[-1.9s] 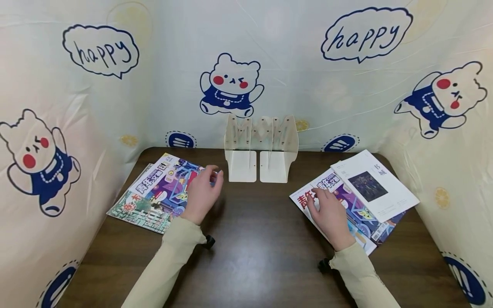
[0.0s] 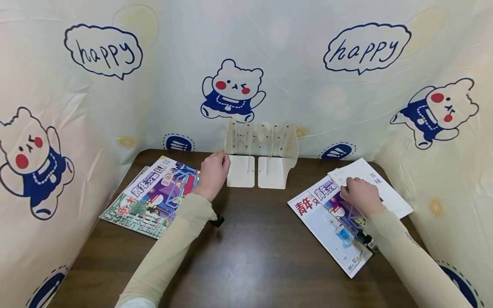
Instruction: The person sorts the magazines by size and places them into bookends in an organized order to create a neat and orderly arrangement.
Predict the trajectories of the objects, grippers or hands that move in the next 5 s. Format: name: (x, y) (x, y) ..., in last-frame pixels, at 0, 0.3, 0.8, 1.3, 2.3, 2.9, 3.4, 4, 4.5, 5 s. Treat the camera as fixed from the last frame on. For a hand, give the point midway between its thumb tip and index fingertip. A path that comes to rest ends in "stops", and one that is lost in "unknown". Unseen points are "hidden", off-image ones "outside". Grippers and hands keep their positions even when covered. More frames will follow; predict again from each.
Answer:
white book with dark cover picture: (371, 189) (371, 189) (372, 189) (373, 191) (377, 193) (377, 191) (370, 174) (359, 177) (346, 181) (336, 184)
right hand: (338, 191) (338, 192) (334, 195) (337, 192) (342, 191) (354, 185) (363, 177) (361, 177) (351, 182) (342, 188)

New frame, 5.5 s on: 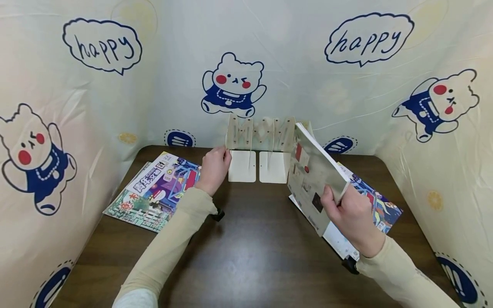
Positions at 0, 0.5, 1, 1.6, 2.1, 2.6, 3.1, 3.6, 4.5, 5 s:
white book with dark cover picture: (314, 178) (295, 168) (293, 157) (287, 143) (286, 140) (279, 139) (279, 139) (279, 139) (279, 141) (280, 144)
right hand: (322, 186) (297, 172) (290, 157) (283, 147) (281, 144) (276, 160) (275, 159) (273, 163) (274, 166) (284, 170)

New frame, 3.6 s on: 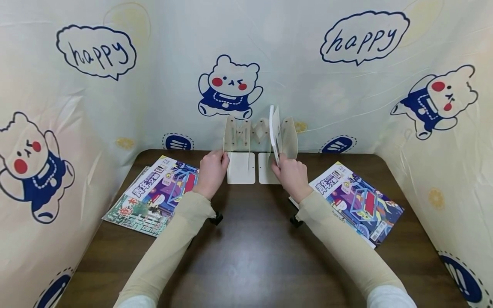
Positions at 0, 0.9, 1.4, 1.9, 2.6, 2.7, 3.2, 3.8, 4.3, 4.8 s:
right hand: (271, 165) (272, 168) (282, 171) (300, 179) (327, 190) (329, 191) (327, 195) (322, 198) (320, 202) (322, 196)

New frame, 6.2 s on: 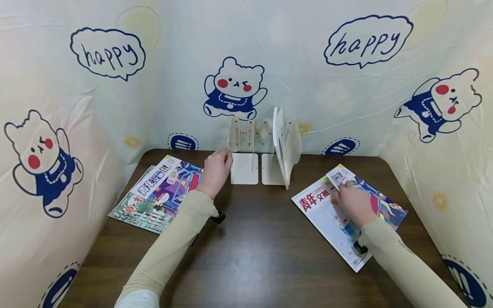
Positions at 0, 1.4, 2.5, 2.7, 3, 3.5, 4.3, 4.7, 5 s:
purple magazine with yellow back cover: (367, 201) (356, 189) (328, 185) (318, 184) (299, 180) (270, 174) (263, 158) (259, 148) (258, 146)
right hand: (331, 194) (357, 186) (335, 188) (325, 189) (303, 187) (274, 183) (263, 162) (254, 151) (251, 148)

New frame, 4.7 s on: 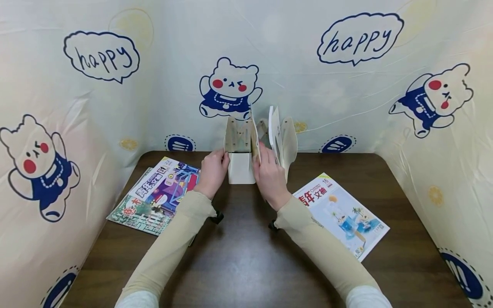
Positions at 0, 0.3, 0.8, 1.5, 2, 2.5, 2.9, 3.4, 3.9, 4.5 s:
right hand: (250, 151) (247, 148) (247, 145) (244, 154) (244, 153) (246, 155) (250, 161) (269, 176) (292, 191) (304, 203)

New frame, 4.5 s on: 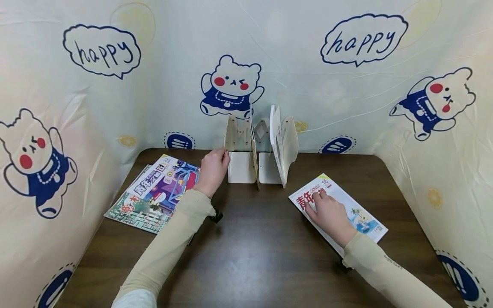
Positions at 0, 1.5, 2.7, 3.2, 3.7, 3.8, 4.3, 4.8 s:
pale magazine with red title and dark back cover: (338, 216) (340, 212) (343, 209) (341, 202) (334, 194) (334, 193) (329, 191) (319, 193)
right hand: (304, 203) (304, 212) (315, 207) (324, 202) (331, 200) (332, 200) (335, 205) (329, 209)

